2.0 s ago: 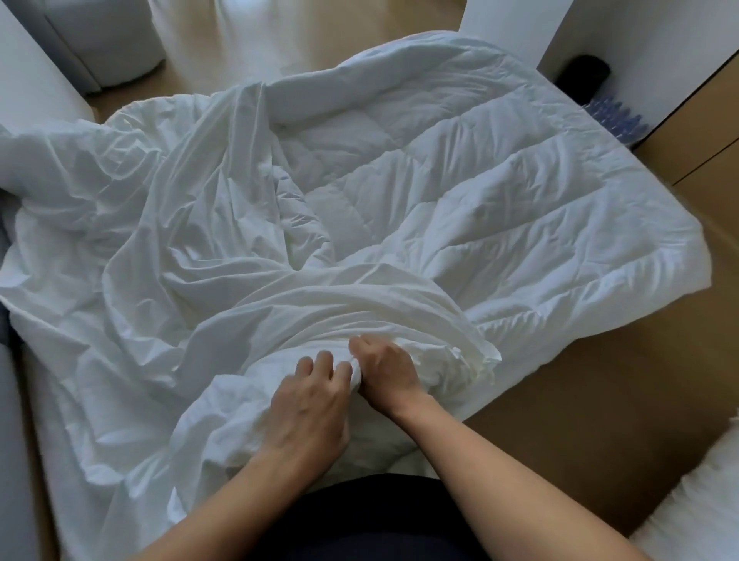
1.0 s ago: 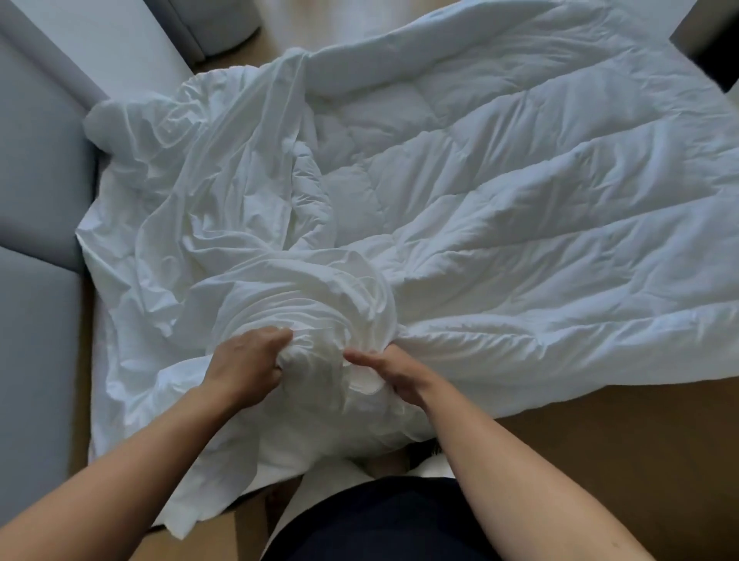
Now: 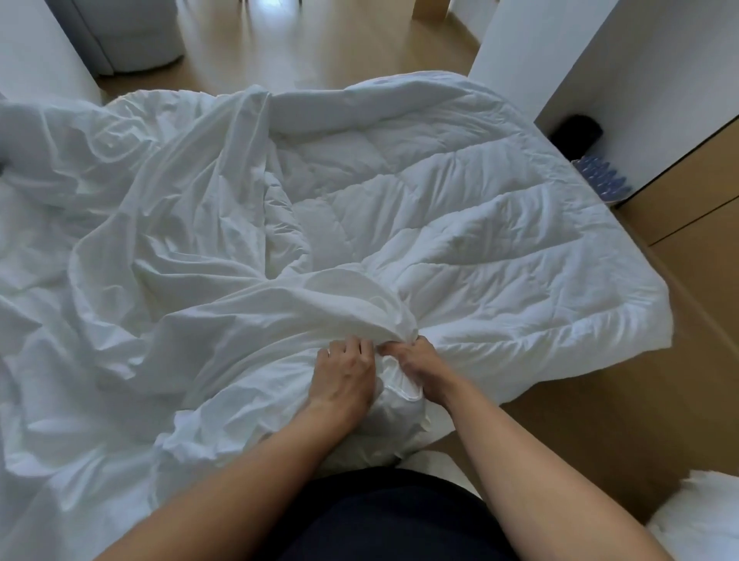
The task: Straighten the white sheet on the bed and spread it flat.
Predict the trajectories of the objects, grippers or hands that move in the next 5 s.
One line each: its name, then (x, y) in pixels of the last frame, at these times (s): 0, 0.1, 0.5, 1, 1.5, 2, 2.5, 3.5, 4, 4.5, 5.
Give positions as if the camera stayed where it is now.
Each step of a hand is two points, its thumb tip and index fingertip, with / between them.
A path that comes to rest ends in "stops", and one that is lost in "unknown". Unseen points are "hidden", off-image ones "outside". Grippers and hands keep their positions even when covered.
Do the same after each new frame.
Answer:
white sheet: (185, 307) (188, 308) (229, 298) (274, 310) (299, 296) (316, 299) (355, 287) (353, 295) (305, 307) (237, 335) (213, 341)
left hand: (364, 388)/(358, 367) (369, 373)/(365, 355) (369, 358)/(364, 343) (351, 396)/(358, 390) (342, 399)/(348, 390) (325, 379)/(333, 378) (292, 392)/(303, 387) (349, 394)/(356, 389) (397, 408)/(383, 391) (308, 380)/(280, 402) (285, 371)/(266, 369)
right hand: (375, 350)/(381, 345) (379, 354)/(382, 347) (392, 356)/(383, 350) (437, 312)/(439, 312) (485, 276)/(490, 292) (498, 321)/(503, 334) (525, 282)/(538, 293) (497, 316)/(495, 315) (419, 375)/(410, 377) (292, 311)/(296, 287) (273, 309)/(284, 315)

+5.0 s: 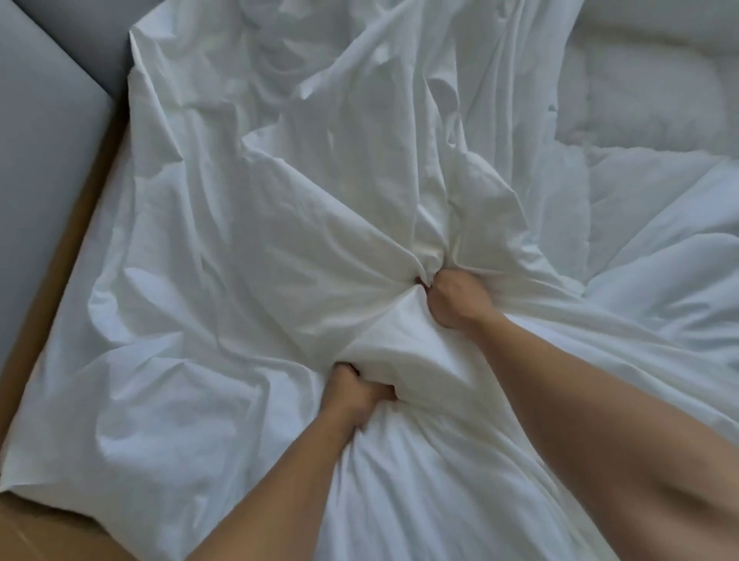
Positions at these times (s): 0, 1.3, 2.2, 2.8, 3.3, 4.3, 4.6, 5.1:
white sheet: (335, 283) (456, 189) (635, 212) (650, 207) (532, 223) (532, 226) (538, 249) (546, 275)
left hand: (407, 392)/(379, 359) (513, 240)/(440, 217) (696, 307)/(666, 268) outside (532, 215)/(528, 224) (561, 238)/(552, 246) (552, 258)/(539, 263) (431, 286)/(424, 277)
right hand: (428, 283)/(437, 295) outside outside (738, 284)/(712, 290) (668, 251)/(736, 233) (568, 285)/(597, 265) (530, 305)/(522, 315) (679, 314)/(662, 334)

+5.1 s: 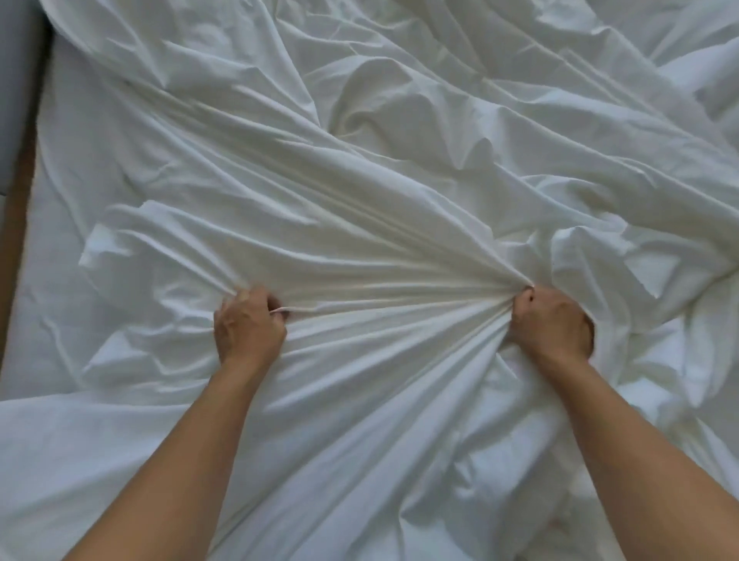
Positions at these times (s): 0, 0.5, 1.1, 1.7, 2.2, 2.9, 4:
white sheet: (393, 278) (320, 288) (237, 335) (124, 336) (135, 363) (188, 353) (173, 291)
left hand: (281, 313)/(274, 306) (292, 342)/(282, 346) (160, 454)/(155, 442) (25, 473)/(31, 452) (49, 517)/(42, 478) (152, 405)/(143, 399) (55, 390)/(37, 393)
right hand: (535, 289)/(532, 310) (282, 314)/(297, 299) (171, 331)/(173, 263) (13, 248)/(53, 247) (70, 436)/(57, 392) (179, 325)/(214, 297) (168, 226)/(208, 213)

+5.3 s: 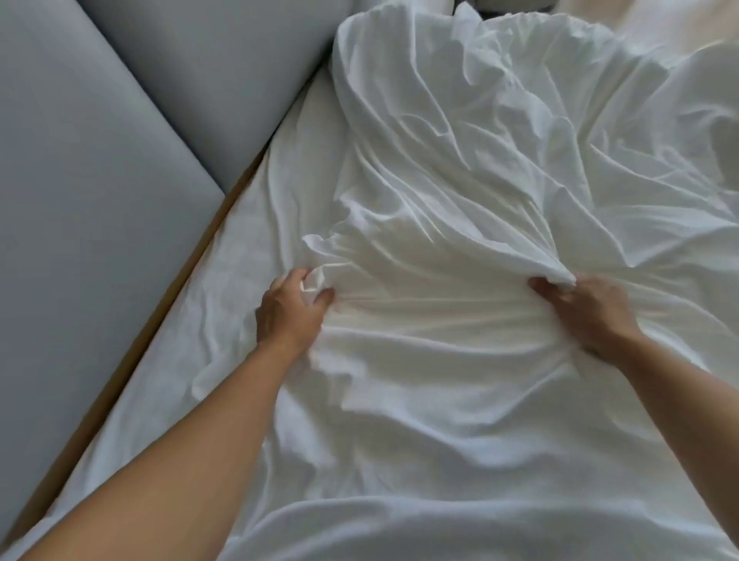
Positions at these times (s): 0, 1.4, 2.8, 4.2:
white sheet: (485, 301) (501, 301) (502, 249) (457, 274)
right hand: (535, 276)/(555, 296) outside/(719, 381) (503, 213)/(517, 215) (531, 292)/(547, 300)

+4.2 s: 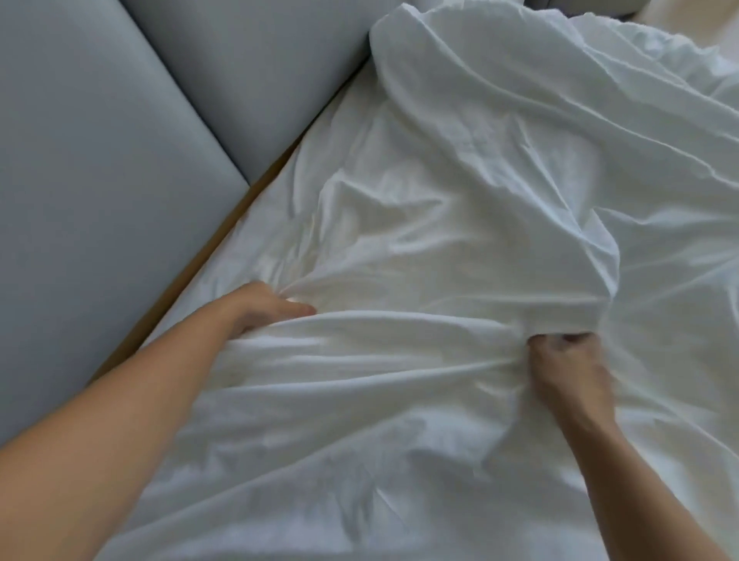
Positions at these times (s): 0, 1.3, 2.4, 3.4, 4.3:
white sheet: (462, 301) (392, 364) (282, 444) (236, 483) (186, 524)
left hand: (319, 313)/(286, 313) (216, 242)/(213, 247) (73, 530)/(42, 488) outside outside
right hand: (543, 333)/(562, 344) (330, 454)/(382, 447) outside outside/(23, 521) (60, 503)/(80, 438)

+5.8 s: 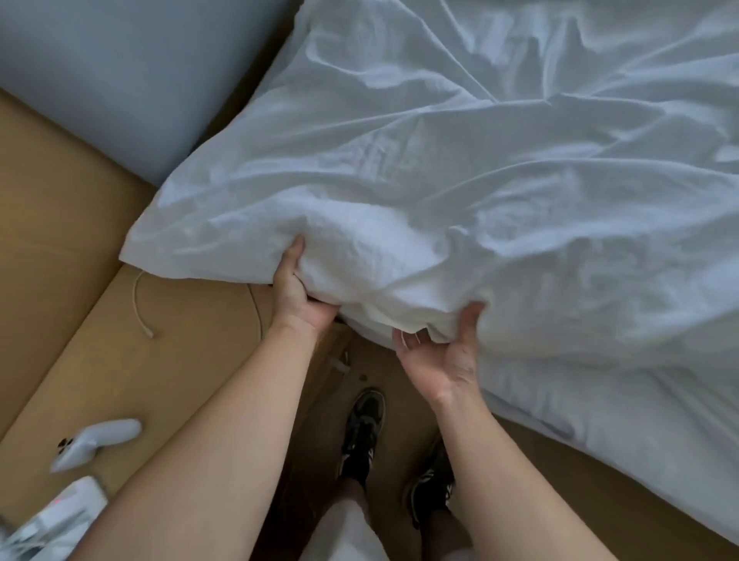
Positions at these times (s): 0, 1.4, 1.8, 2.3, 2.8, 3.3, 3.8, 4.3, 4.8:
white sheet: (473, 185) outside hidden hidden outside outside outside hidden outside
left hand: (310, 235)/(326, 232) outside/(64, 56) outside outside outside outside outside unknown
right hand: (470, 298)/(424, 300) (630, 322)/(593, 390) unknown

